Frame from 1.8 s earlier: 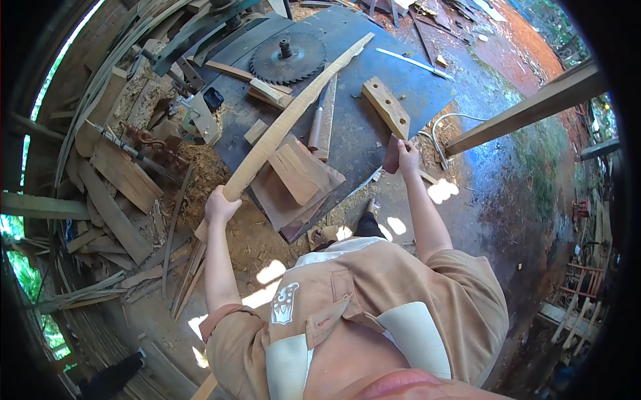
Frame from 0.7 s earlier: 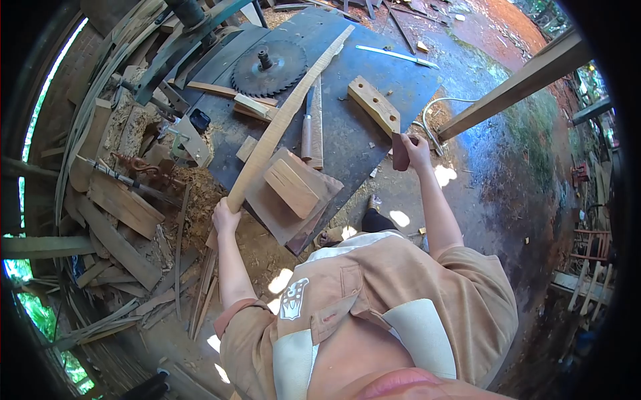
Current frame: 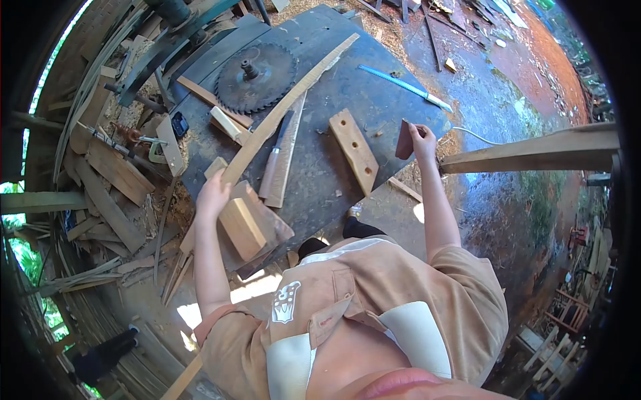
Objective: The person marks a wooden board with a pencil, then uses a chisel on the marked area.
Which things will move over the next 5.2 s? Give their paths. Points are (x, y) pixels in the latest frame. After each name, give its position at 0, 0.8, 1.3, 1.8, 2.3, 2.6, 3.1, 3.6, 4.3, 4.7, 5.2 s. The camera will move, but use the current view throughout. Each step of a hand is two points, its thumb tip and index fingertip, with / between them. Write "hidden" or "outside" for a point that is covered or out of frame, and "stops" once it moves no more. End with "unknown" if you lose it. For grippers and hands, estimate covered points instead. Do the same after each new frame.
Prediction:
long curved wooden strip: (270, 122) (257, 134) stops
folded reddish sandpaper: (405, 141) (394, 124) stops
wooden-handled chisel: (272, 162) (272, 158) (307, 162) (243, 235) (212, 337) (208, 330) (253, 197) (345, 143) (353, 143) (338, 140) (336, 138)
thick rectangular wooden block: (242, 229) (242, 229) (242, 229) (242, 229) (243, 237) (250, 214) (402, 145) (403, 151) (397, 147) stops
left hand: (231, 186)/(221, 170) (276, 167)/(265, 160) (292, 166)/(284, 164) (225, 247)/(215, 237) (202, 344)/(187, 342) (194, 338)/(177, 332) (236, 195)/(216, 182) (356, 133)/(340, 119) (366, 139)/(357, 122) (358, 138)/(349, 139) (358, 129)/(349, 133)
right hand: (410, 125)/(411, 128) (408, 118)/(413, 112) (402, 113)/(403, 106) (362, 116)/(361, 111) (252, 229)/(220, 240) (270, 215)/(248, 197) (395, 148)/(414, 127) (405, 142)/(430, 146) (410, 144)/(423, 128) (412, 152)/(402, 120) (408, 152)/(397, 126)

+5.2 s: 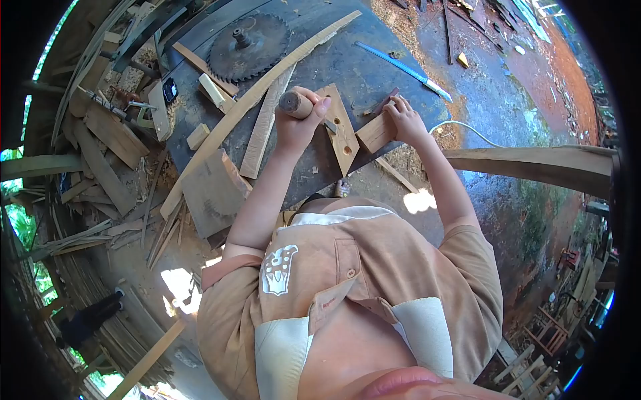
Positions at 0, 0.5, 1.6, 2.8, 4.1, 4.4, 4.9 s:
wooden-handled chisel: (306, 110) (307, 111) (299, 114) (315, 107) (336, 108) (330, 107) (330, 106)
thick rectangular wooden block: (378, 132) (378, 132) (378, 132) (378, 132) (381, 132) (403, 121) (423, 69)
left hand: (327, 102)/(317, 105) (323, 99)/(313, 102) (311, 100)/(300, 103) (329, 95)/(318, 96) (357, 100)/(344, 101) stops

